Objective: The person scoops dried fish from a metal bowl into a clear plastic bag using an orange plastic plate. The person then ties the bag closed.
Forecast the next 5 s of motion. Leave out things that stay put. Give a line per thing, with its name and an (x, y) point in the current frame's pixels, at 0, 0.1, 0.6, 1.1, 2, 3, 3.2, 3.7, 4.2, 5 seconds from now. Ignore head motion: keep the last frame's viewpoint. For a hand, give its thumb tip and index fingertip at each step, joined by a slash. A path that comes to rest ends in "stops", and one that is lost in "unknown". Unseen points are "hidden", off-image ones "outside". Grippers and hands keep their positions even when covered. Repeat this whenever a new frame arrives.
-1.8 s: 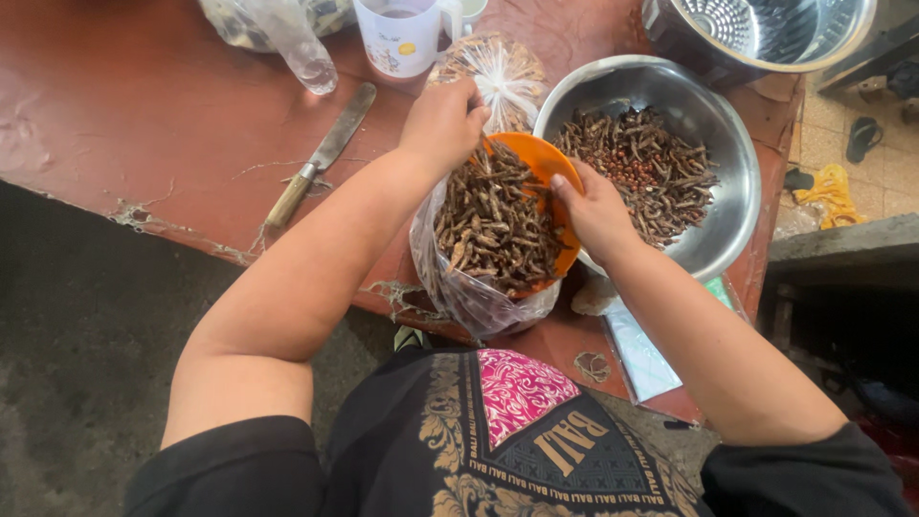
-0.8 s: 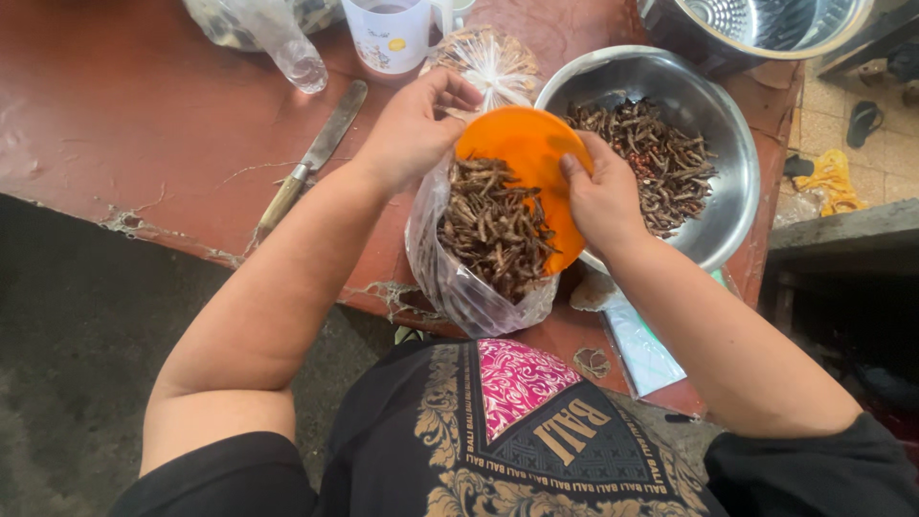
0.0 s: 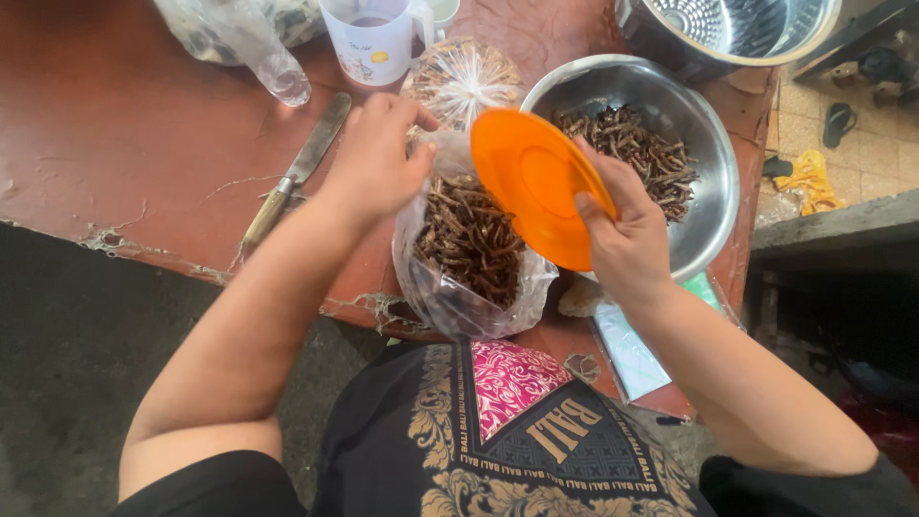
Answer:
orange plastic plate: (543, 188) (554, 188) (656, 151) (686, 170) (578, 186) (688, 113) (630, 172) (701, 188) (666, 219) (613, 198)
large metal bowl: (632, 167) (632, 167) (632, 167) (632, 167) (621, 200) (644, 176) (646, 170) (634, 165) (641, 165) (646, 179)
open clear plastic bag: (471, 244) (474, 248) (470, 236) (471, 227) (455, 262) stops
small brown dried fish: (468, 237) (468, 237) (469, 228) (472, 210) (658, 209) (622, 206) (609, 208) (604, 213) (580, 220) (585, 188)
left hand: (435, 142)/(432, 119) (451, 183)/(447, 166) (524, 312)/(523, 308) (524, 305)/(521, 297) (503, 126)/(501, 120) (549, 102)/(557, 83) (550, 95)/(558, 79) (566, 79)/(571, 58) (567, 71)/(578, 51) (591, 93)/(594, 71)
right hand: (578, 197)/(578, 144) (592, 198)/(596, 147) (707, 167)/(739, 120) (724, 179)/(755, 138) (580, 201)/(569, 169) (705, 154)/(685, 113) (672, 211)/(637, 173) (740, 181)/(740, 154) (718, 212)/(713, 200) (647, 196)/(637, 187)

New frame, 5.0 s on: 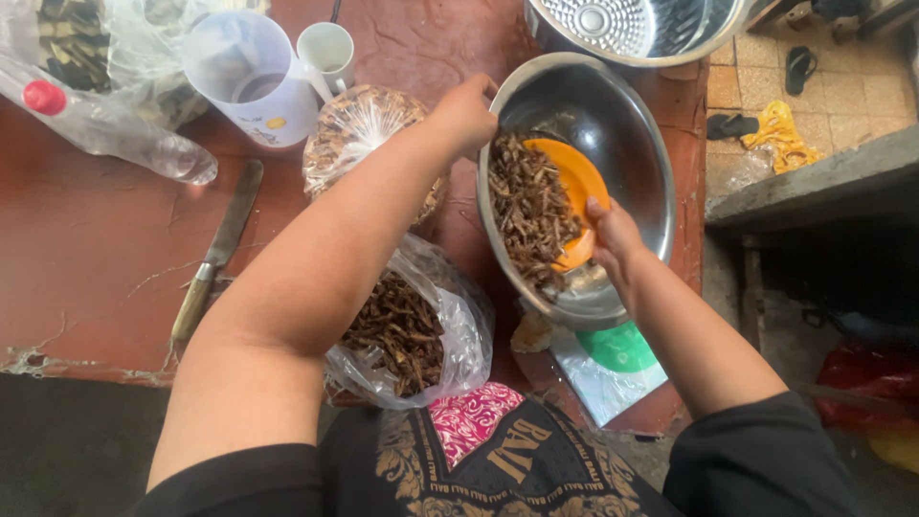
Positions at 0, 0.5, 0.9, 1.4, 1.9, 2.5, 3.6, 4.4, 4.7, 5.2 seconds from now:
orange plastic plate: (560, 204) (553, 197) (565, 195) (548, 176) (438, 176) (470, 244) (442, 249) (424, 252) (450, 223) (636, 186)
large metal bowl: (576, 190) (559, 192) (548, 199) (521, 202) stops
open clear plastic bag: (406, 325) (406, 325) (406, 325) (389, 312) (407, 304) (408, 310) (414, 313) (412, 311) (412, 303) (387, 325)
small brown dried fish: (527, 204) (526, 190) (540, 188) (517, 171) (396, 172) (431, 259) (409, 279) (379, 324) (374, 318) (374, 318)
left hand: (501, 120)/(499, 97) (453, 136)/(457, 118) (454, 144)/(449, 116) (355, 303)/(283, 235) (313, 285)/(314, 273) (321, 246)/(335, 214) (337, 244)/(353, 206) (323, 237)/(337, 199) (321, 239)/(339, 204) (308, 293)/(282, 272)
right hand: (592, 195)/(580, 187) (591, 190)/(580, 181) (606, 197)/(596, 188) (599, 177)/(589, 168) (498, 168)/(484, 155) (511, 217)/(503, 207) (459, 199)/(457, 185) (473, 229)/(461, 210) (516, 217)/(509, 185) (681, 194)/(688, 174)

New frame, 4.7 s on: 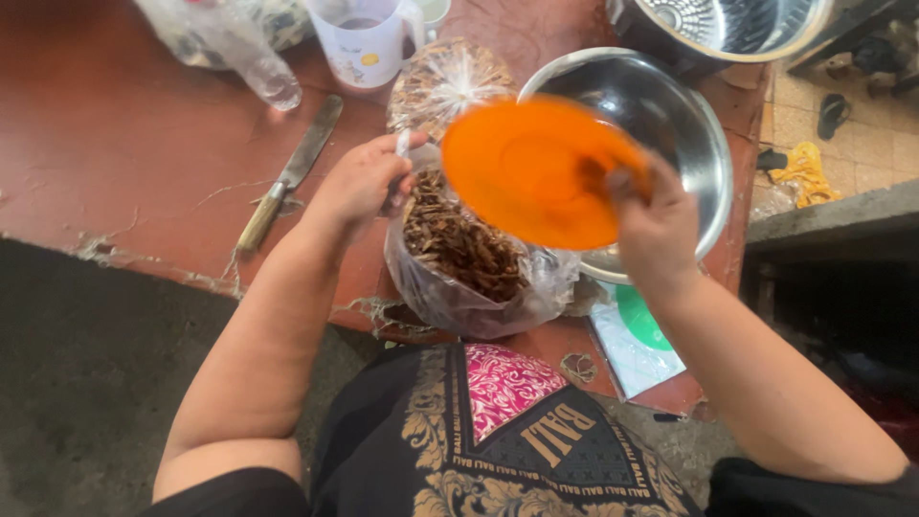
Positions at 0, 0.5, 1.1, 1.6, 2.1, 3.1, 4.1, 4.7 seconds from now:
orange plastic plate: (546, 171) (700, 190) (682, 199) (679, 228) (706, 215) (681, 242) (746, 107) (698, 110)
large metal bowl: (625, 162) (625, 162) (625, 162) (625, 162) (624, 167) (651, 152) (707, 129) (697, 121)
open clear plastic bag: (474, 251) (468, 255) (475, 238) (505, 268) (538, 239) stops
small brown dried fish: (462, 241) (462, 241) (458, 233) (513, 276) (549, 229) stops
left hand: (405, 168)/(424, 140) (404, 206)/(383, 180) (580, 299)/(588, 281) (465, 221)/(486, 189) (503, 152)/(519, 143) (564, 107)/(564, 66) (574, 63)/(608, 4) (563, 58)/outside
right hand: (616, 176)/(615, 144) (745, 205)/(755, 188) (726, 218)/(734, 203) (717, 239)/(732, 231) (743, 238)/(752, 220) (727, 275)/(716, 254) (778, 145)/(803, 111) (756, 126)/(756, 101)

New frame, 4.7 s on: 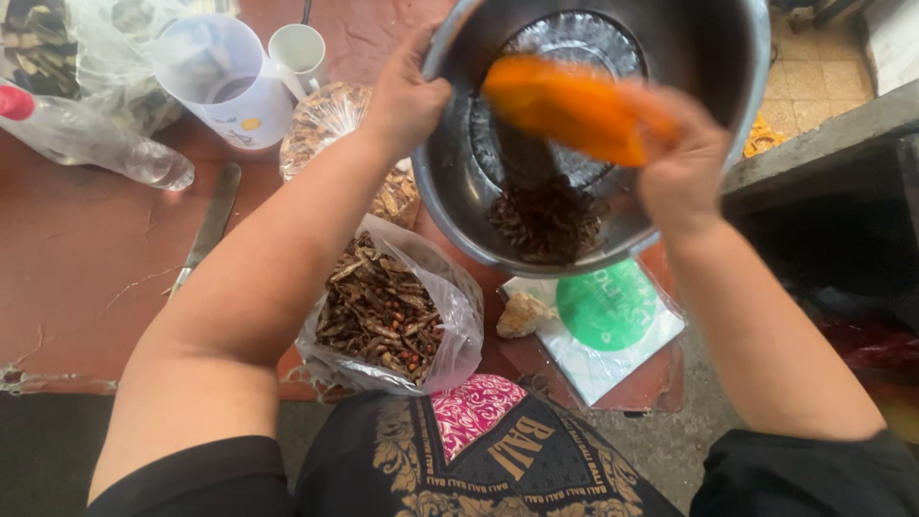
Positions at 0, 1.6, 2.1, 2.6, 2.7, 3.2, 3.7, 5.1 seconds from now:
orange plastic plate: (577, 109) (642, 110) (633, 114) (647, 145) (654, 151) (680, 167) (685, 183) (697, 177)
large metal bowl: (586, 115) (542, 85) (530, 87) (566, 105) (577, 111) (607, 117) (609, 128) (591, 131)
open clear plastic bag: (391, 309) (391, 309) (426, 291) (447, 288) (456, 289) (493, 284) stops
small brown dried fish: (378, 306) (378, 306) (378, 306) (378, 306) (378, 306) (518, 260) (527, 259) (496, 255)
left hand: (447, 84)/(465, 21) (279, 15)/outside (380, 211)/(367, 201) (378, 202)/(380, 176) (388, 190)/(392, 168) (419, 172)/(416, 146) (424, 182)/(421, 164) (432, 171)/(435, 159)
right hand: (633, 112)/(624, 91) (683, 134)/(726, 108) (666, 150)/(711, 127) (681, 185)/(722, 179) (687, 191)/(729, 188) (707, 211)/(752, 208) (710, 242)/(772, 208) (727, 230)/(804, 180)

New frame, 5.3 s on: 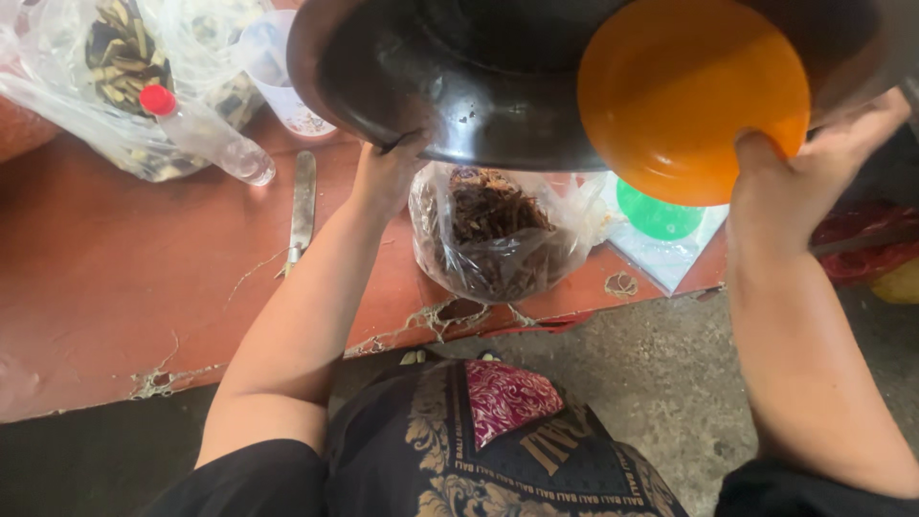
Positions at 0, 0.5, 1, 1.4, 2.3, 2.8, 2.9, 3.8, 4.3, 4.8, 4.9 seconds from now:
orange plastic plate: (694, 101) (725, 106) (534, 114) (525, 156) (688, 70) (772, 26) (735, 43) (644, 102) (666, 138) outside outside
large metal bowl: (582, 50) (585, 46) (641, 62) (650, 88) outside (647, 75) (626, 98) (564, 88) (610, 112) outside outside
open clear plastic bag: (498, 230) (504, 227) (502, 225) (500, 225) (476, 221) stops
left hand: (422, 133)/(418, 117) (425, 136)/(423, 119) (435, 139)/(436, 125) (435, 139)/(436, 118) (572, 23)/(574, 38) (575, 92)/(572, 99) (545, 111)/(543, 121) (492, 130)/(491, 138) (521, 131)/(521, 137) (488, 46)/(476, 20) (449, 95)/(442, 66)
right hand: (750, 150)/(856, 79) (761, 152)/(823, 148) (594, 108)/(603, 105) (581, 133)/(592, 119) unknown

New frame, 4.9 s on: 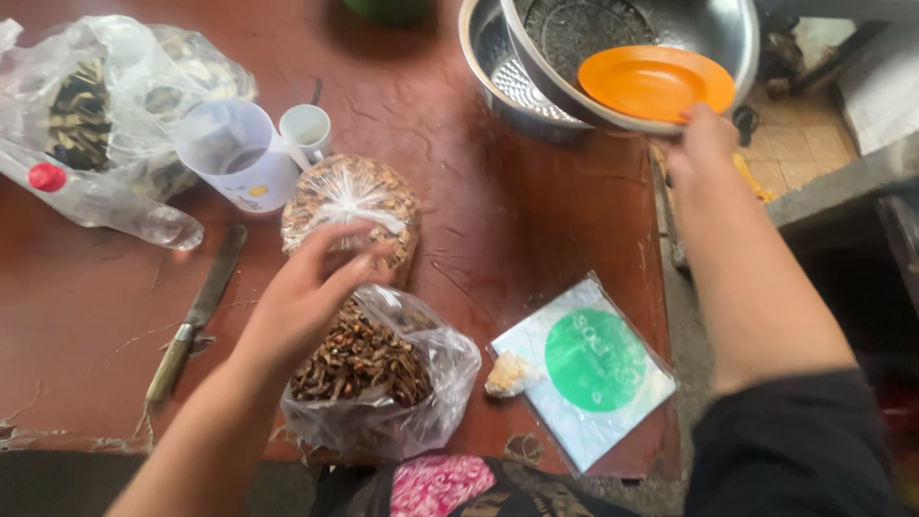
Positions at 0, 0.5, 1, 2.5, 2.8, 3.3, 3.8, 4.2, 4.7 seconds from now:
orange plastic plate: (656, 85) (594, 72) (585, 94) (533, 176) stops
large metal bowl: (629, 40) (574, 22) (559, 56) (539, 161) (555, 167) stops
open clear plastic bag: (379, 373) (379, 373) (379, 373) (379, 373) (379, 373) (379, 373) (383, 400) (410, 383) (476, 357)
perforated steel steamer pot: (514, 72) (514, 72) (497, 109) (509, 211) (521, 215) stops
crumpled whitish wad: (508, 375) (508, 375) (508, 375) (508, 375) (508, 375) (538, 367) (449, 306) (473, 287) (473, 287)
small brown dried fish: (360, 363) (360, 363) (360, 363) (360, 363) (360, 363) (360, 363) (360, 363) (363, 404) (445, 375)
left hand: (363, 262)/(369, 226) (211, 408)/(214, 383) (211, 411)/(214, 386) (223, 412)/(225, 384) (240, 395)/(244, 369) (251, 377)/(258, 350) (325, 412)/(297, 370) (316, 383)/(311, 376) (409, 310)/(416, 306)
right hand: (687, 111)/(694, 93) (616, 92)/(624, 85) (619, 100)/(621, 91) (597, 201)/(643, 203) (592, 297)/(591, 286) (552, 347)/(560, 343) (472, 352)/(473, 304) (518, 382)/(521, 374) (603, 324)/(603, 314)

